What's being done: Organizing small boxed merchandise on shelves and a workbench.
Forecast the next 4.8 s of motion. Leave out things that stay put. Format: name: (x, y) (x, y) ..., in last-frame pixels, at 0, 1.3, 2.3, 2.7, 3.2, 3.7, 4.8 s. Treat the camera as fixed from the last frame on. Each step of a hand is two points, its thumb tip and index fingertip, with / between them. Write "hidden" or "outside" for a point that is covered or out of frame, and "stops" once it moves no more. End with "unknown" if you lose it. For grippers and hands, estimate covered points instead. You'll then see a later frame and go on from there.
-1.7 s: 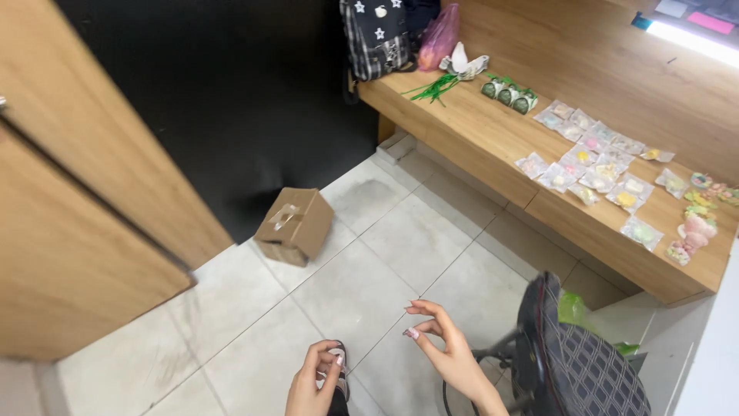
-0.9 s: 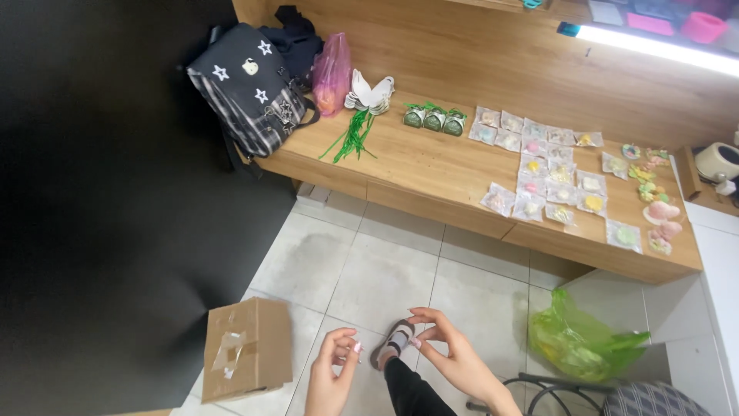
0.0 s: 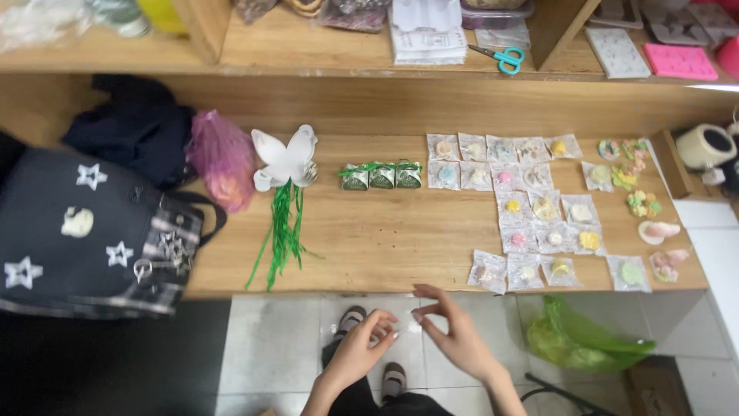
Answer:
green leaf-print gift box with ribbon: (354, 178) (357, 185) outside outside outside hidden outside
left hand: (396, 339)/(394, 326) (350, 199)/(348, 168) outside outside outside unknown
right hand: (418, 321)/(418, 286) (402, 256)/(421, 238) outside outside outside unknown

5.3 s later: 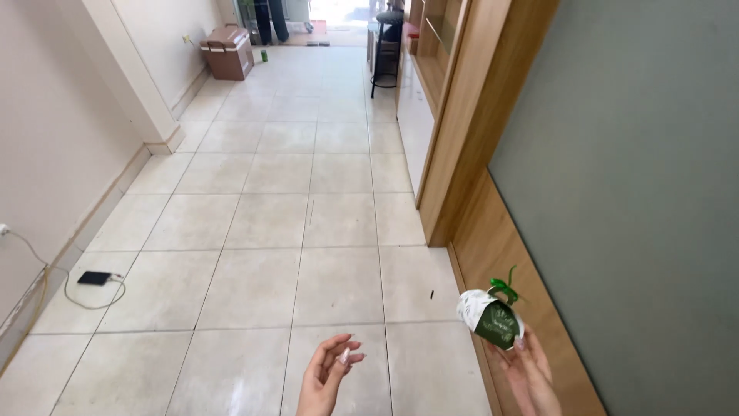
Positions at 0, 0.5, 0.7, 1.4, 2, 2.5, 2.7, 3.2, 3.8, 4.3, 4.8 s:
green leaf-print gift box with ribbon: (491, 318) (421, 195) (405, 139) (414, 74) (436, 11) outside outside outside stops
left hand: (342, 352)/(347, 337) (338, 213)/(339, 206) (341, 150)/(342, 144) (388, 56)/(389, 48) (425, 10)/outside outside outside outside (454, 8)/(451, 0) outside unknown
right hand: (521, 339)/(511, 319) (438, 196)/(436, 190) (417, 138)/(416, 138) (421, 72)/(426, 75) (437, 16)/(447, 10) outside outside outside (450, 7)/outside outside outside

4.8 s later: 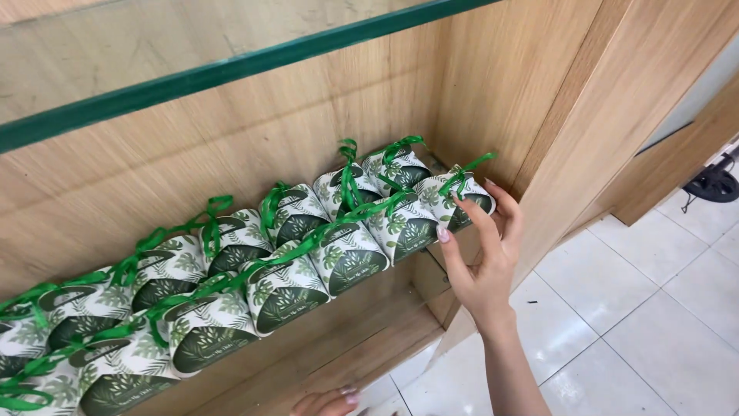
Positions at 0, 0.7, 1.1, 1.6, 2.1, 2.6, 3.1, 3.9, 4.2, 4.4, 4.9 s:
green leaf-print gift box with ribbon: (456, 199) (462, 206) (468, 204) (472, 202) (471, 200) (478, 197) stops
green leaf-print gift box with ribbon: (404, 228) (415, 234) (410, 233) (435, 226) (424, 222) stops
green leaf-print gift box with ribbon: (350, 259) (350, 259) (350, 259) (350, 259) (350, 259) (354, 257) (362, 259) (367, 251) stops
right hand: (441, 227)/(462, 200) (449, 248)/(450, 204) (457, 228)/(467, 217) (459, 238)/(469, 203) (454, 230)/(468, 202) (403, 325)/(413, 294) (375, 328)/(388, 283) (373, 343)/(380, 305) (341, 362)/(344, 318) (339, 356)/(345, 324) (340, 349)/(341, 308)

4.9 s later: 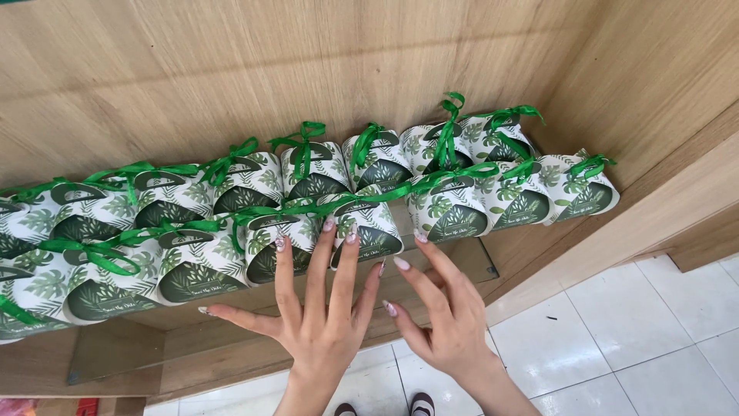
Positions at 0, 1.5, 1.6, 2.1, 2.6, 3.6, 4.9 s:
green leaf-print gift box with ribbon: (281, 247) (283, 246) (284, 247) (295, 243) (309, 239) (369, 238) (369, 238)
green leaf-print gift box with ribbon: (200, 267) (200, 267) (200, 267) (200, 267) (200, 267) (223, 259) (300, 249)
green leaf-print gift box with ribbon: (111, 284) (111, 284) (111, 284) (111, 284) (111, 284) (111, 284) (126, 276)
left hand: (373, 264)/(349, 238) (325, 290)/(265, 283) (322, 292)/(266, 278) (341, 295)/(288, 273) (344, 294)/(301, 274) (279, 318)/(212, 295) (181, 348)/(111, 330)
right hand: (391, 300)/(408, 260) (333, 360)/(341, 309) (318, 356)/(325, 299) (316, 353)/(328, 290) (326, 356)/(333, 305) (250, 374)/(250, 311) (169, 379)/(163, 328)

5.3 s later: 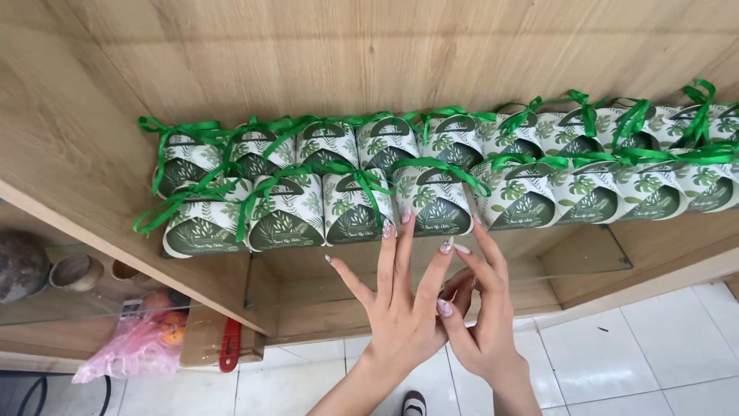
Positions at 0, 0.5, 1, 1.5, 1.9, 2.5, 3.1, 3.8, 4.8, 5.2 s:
green leaf-print gift box with ribbon: (436, 202) (454, 201) stops
green leaf-print gift box with ribbon: (357, 209) (357, 209) (357, 209) (368, 211) (386, 215) (374, 217) (374, 217) hidden hidden hidden
green leaf-print gift box with ribbon: (285, 214) (285, 214) (285, 214) (285, 214) (285, 214) (288, 217) (310, 215) stops
green leaf-print gift box with ribbon: (207, 222) (207, 222) (207, 222) (207, 222) (207, 222) (207, 222) (207, 222) (207, 231) (236, 225) (236, 225)
left hand: (459, 280)/(444, 245) (468, 278)/(452, 241) (409, 271)/(365, 257) (379, 276)/(355, 249) (399, 280)/(377, 248) (311, 274)/(258, 258) (319, 288)/(294, 258) (248, 273)/(154, 266) (262, 288)/(174, 297) (345, 349)/(292, 351)
right hand: (448, 296)/(467, 250) (459, 305)/(472, 265) (438, 303)/(458, 266) (377, 300)/(386, 249) (393, 304)/(402, 258) (304, 312)/(309, 256) (319, 306)/(320, 256) (252, 332)/(253, 271) (301, 341)/(305, 297) (455, 331)/(476, 315)

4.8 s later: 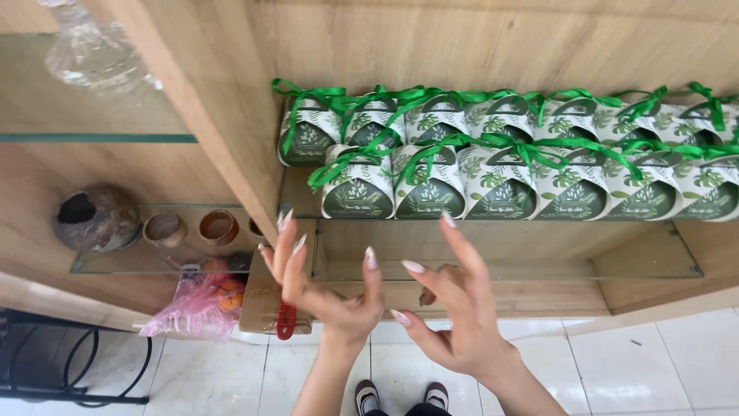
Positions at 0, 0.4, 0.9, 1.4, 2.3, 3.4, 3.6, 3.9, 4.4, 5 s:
left hand: (368, 252)/(303, 249) (439, 319)/(395, 314) outside/(724, 394) outside outside outside outside outside outside outside
right hand: (403, 306)/(420, 262) (543, 316)/(574, 300) outside outside outside outside outside outside outside outside

